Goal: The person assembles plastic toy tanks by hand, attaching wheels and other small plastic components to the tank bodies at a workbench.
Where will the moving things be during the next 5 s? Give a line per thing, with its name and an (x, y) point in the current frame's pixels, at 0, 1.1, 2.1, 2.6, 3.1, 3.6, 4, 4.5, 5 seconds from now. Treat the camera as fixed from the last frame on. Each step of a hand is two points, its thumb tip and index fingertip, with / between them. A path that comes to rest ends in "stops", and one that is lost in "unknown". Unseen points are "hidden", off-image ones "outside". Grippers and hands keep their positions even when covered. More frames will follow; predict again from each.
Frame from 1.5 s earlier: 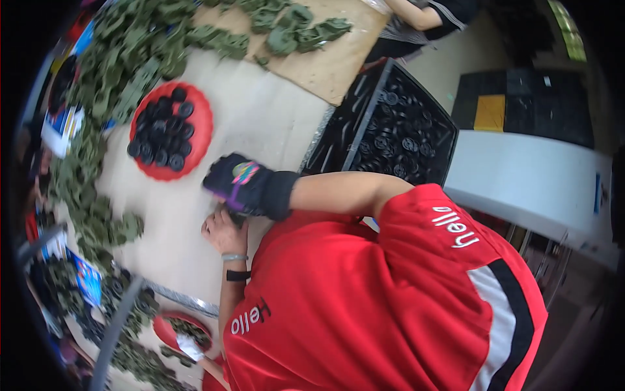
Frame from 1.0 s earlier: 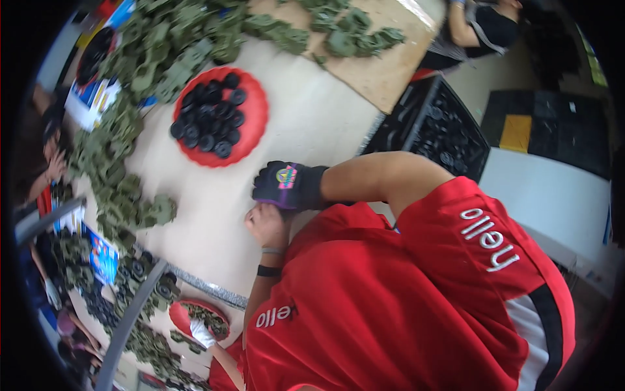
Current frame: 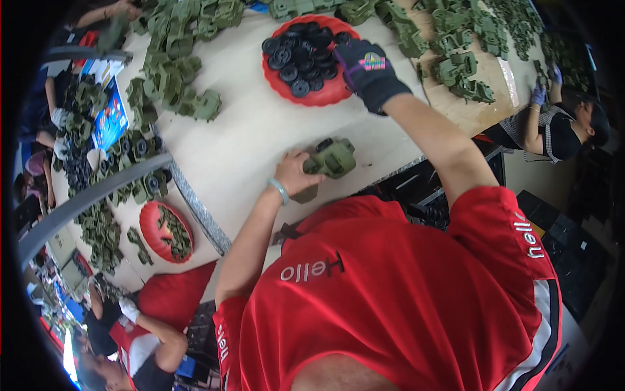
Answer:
green plastic toy vehicle body: (325, 166) (295, 141) (304, 173) (306, 173) (309, 150) (321, 158) stops
black plastic wheel: hidden (307, 135) hidden hidden (293, 136) (293, 147) (294, 151) (294, 150) (300, 152)
black plastic wheel: hidden hidden hidden hidden hidden (347, 146) (344, 153) (342, 150) (332, 154)
left hand: (322, 180)/(308, 156) (303, 165)/(277, 138) (317, 179)/(302, 165) (319, 177)/(299, 153) (309, 181)/(287, 168) (305, 172)/(303, 140) (308, 172)/(302, 143) (309, 172)/(303, 143) (313, 173)/(307, 147)
right hand: (350, 62)/(341, 51) (318, 146)/(308, 129) (284, 155)/(279, 145) (275, 130)/(279, 123) (305, 89)/(292, 86) (350, 138)/(343, 137) (347, 146)/(343, 141) (337, 139)/(332, 123) (324, 146)/(322, 129)

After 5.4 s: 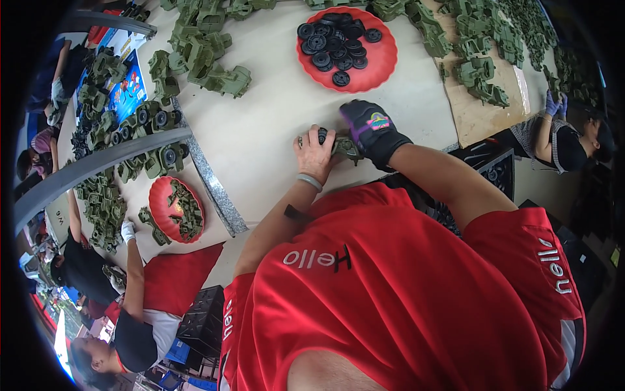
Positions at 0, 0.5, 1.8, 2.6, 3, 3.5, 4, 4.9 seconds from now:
green plastic toy vehicle body: (341, 147) (316, 146) hidden hidden hidden hidden hidden hidden
green plastic toy vehicle body: (490, 94) (490, 94) (498, 95) (374, 127) (314, 141) (311, 143) (312, 140) (321, 143)
small green plastic part: (442, 70) (442, 70) (442, 70) (442, 70) (442, 70) (451, 86) (505, 96) (528, 85)
left hand: (333, 155)/(332, 131) (305, 157)/(295, 142) (340, 129)/(344, 117) (380, 123)/(370, 114) (326, 136)/(314, 130) (321, 137)/(313, 133) (321, 134)/(314, 131) (328, 148)/(300, 122)
right hand: (348, 131)/(343, 115) (382, 96)/(378, 94) (476, 97)/(488, 83) (392, 141)/(390, 129) (437, 86)/(442, 83) (444, 96)/(446, 102) (491, 95)/(487, 100) (423, 64)/(421, 56)

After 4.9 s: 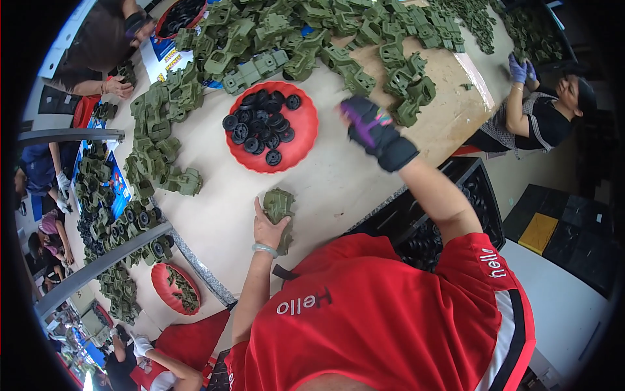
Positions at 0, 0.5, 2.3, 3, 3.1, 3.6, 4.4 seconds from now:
black plastic wheel: hidden hidden (298, 192) (295, 203) (287, 208) (282, 207) hidden
left hand: (288, 219)/(258, 201) (286, 226)/(260, 207) (291, 228)/(269, 199) (287, 228)/(262, 199) (288, 227)/(262, 199) (288, 230)/(261, 201) (295, 233)/(282, 215)
right hand: (345, 116)/(341, 108) (355, 50)/(348, 45) (302, 205)/(288, 178) (302, 211)/(288, 192) (297, 215)/(280, 201) (293, 214)/(278, 198) (264, 225)/(257, 222)

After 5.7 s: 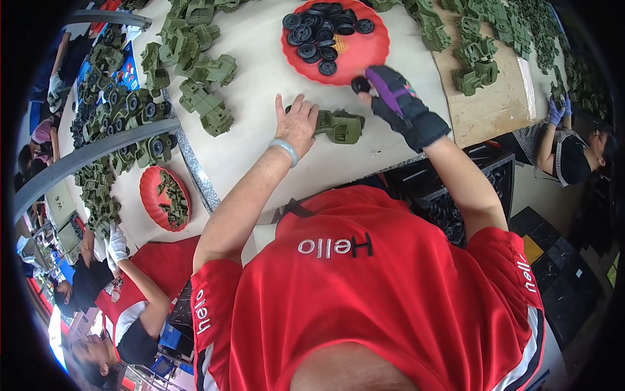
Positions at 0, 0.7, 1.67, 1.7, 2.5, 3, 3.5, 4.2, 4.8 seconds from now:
green plastic toy vehicle body: (329, 125) (331, 155) (318, 166) (318, 166) (324, 161) (322, 152) (326, 157) (304, 118) (311, 131)
black plastic wheel: (291, 110) (292, 155) hidden hidden hidden hidden hidden hidden hidden
black plastic wheel: (360, 85) (345, 149) hidden hidden hidden hidden (328, 141) hidden hidden
black plastic wheel: hidden hidden hidden hidden hidden hidden (371, 108) (371, 119) (323, 131)
left hand: (307, 139)/(318, 108) (324, 171)/(322, 145) (322, 173)/(314, 155) (321, 172)/(313, 154) (330, 173)/(320, 156) (307, 146)/(308, 144) (316, 177)/(316, 143) (298, 146)/(289, 115) (313, 156)/(300, 127)
right hand: (364, 95)/(360, 75) (356, 159)/(340, 140) (317, 148)/(317, 140) (317, 147)/(317, 140) (326, 147)/(324, 134) (327, 65)/(332, 52) (378, 99)/(375, 97) (374, 129)/(375, 113) (334, 142)/(321, 121)

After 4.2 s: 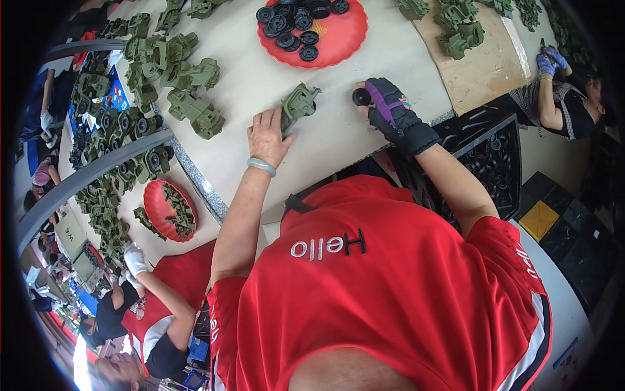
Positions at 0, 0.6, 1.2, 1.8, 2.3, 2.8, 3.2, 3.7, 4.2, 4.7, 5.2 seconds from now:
green plastic toy vehicle body: (294, 108) (304, 120) (307, 147) (306, 143) (302, 130) (312, 134) (325, 134) (325, 134) (320, 136) (322, 135) (185, 84)
black plastic wheel: (361, 97) (314, 116) hidden hidden (291, 115) (290, 111) (296, 123) (297, 124) (301, 125) (302, 123) hidden
black plastic wheel: hidden hidden hidden hidden hidden (330, 53) (349, 122) (346, 125) hidden hidden hidden
left hand: (293, 137)/(278, 108) (310, 144)/(292, 118) (312, 152)/(296, 128) (316, 156)/(302, 127) (322, 137)/(308, 126) (294, 138)/(300, 96) (313, 147)/(302, 113) (313, 145)/(303, 115) (316, 147)/(306, 118) (309, 135)/(310, 117) (190, 85)/(187, 93)
right hand: (366, 107)/(364, 91) (327, 125)/(310, 107) (292, 130)/(281, 120) (295, 114)/(291, 103) (297, 50)/(299, 34) (331, 52)/(329, 48) (348, 121)/(345, 115) (347, 103)/(345, 87) (321, 130)/(315, 118) (327, 113)/(321, 97) (360, 65)/(352, 56)

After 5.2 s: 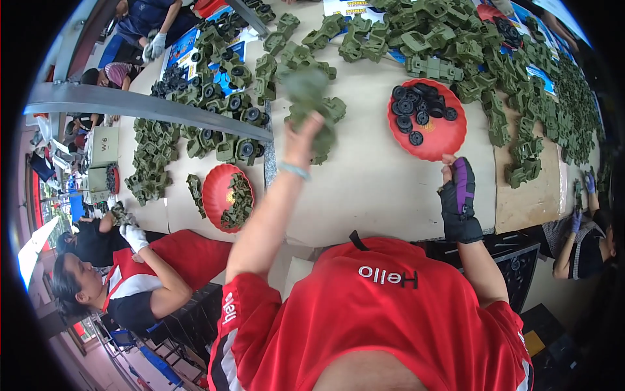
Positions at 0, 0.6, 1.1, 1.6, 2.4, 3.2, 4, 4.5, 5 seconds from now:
green plastic toy vehicle body: (524, 171) (526, 164) (473, 183) (384, 186) (398, 202) (399, 208) (393, 210) (394, 210) (393, 199)
black plastic wheel: hidden hidden hidden hidden (431, 196) (412, 204) hidden hidden hidden
left hand: (319, 114)/(304, 116) (324, 125)/(324, 119) (426, 200)/(418, 183) (387, 200)/(374, 173) (380, 208)/(389, 186) (385, 213)/(391, 194) (390, 208)/(392, 197) (388, 211)/(393, 192) (394, 205)/(388, 201)
right hand: (447, 167)/(444, 158) (513, 169)/(527, 164) (463, 201)/(478, 188) (410, 134)/(415, 119) (431, 191)/(429, 187) (417, 191)/(417, 182) (395, 208)/(392, 195) (395, 202)/(391, 193) (415, 120)/(418, 109)

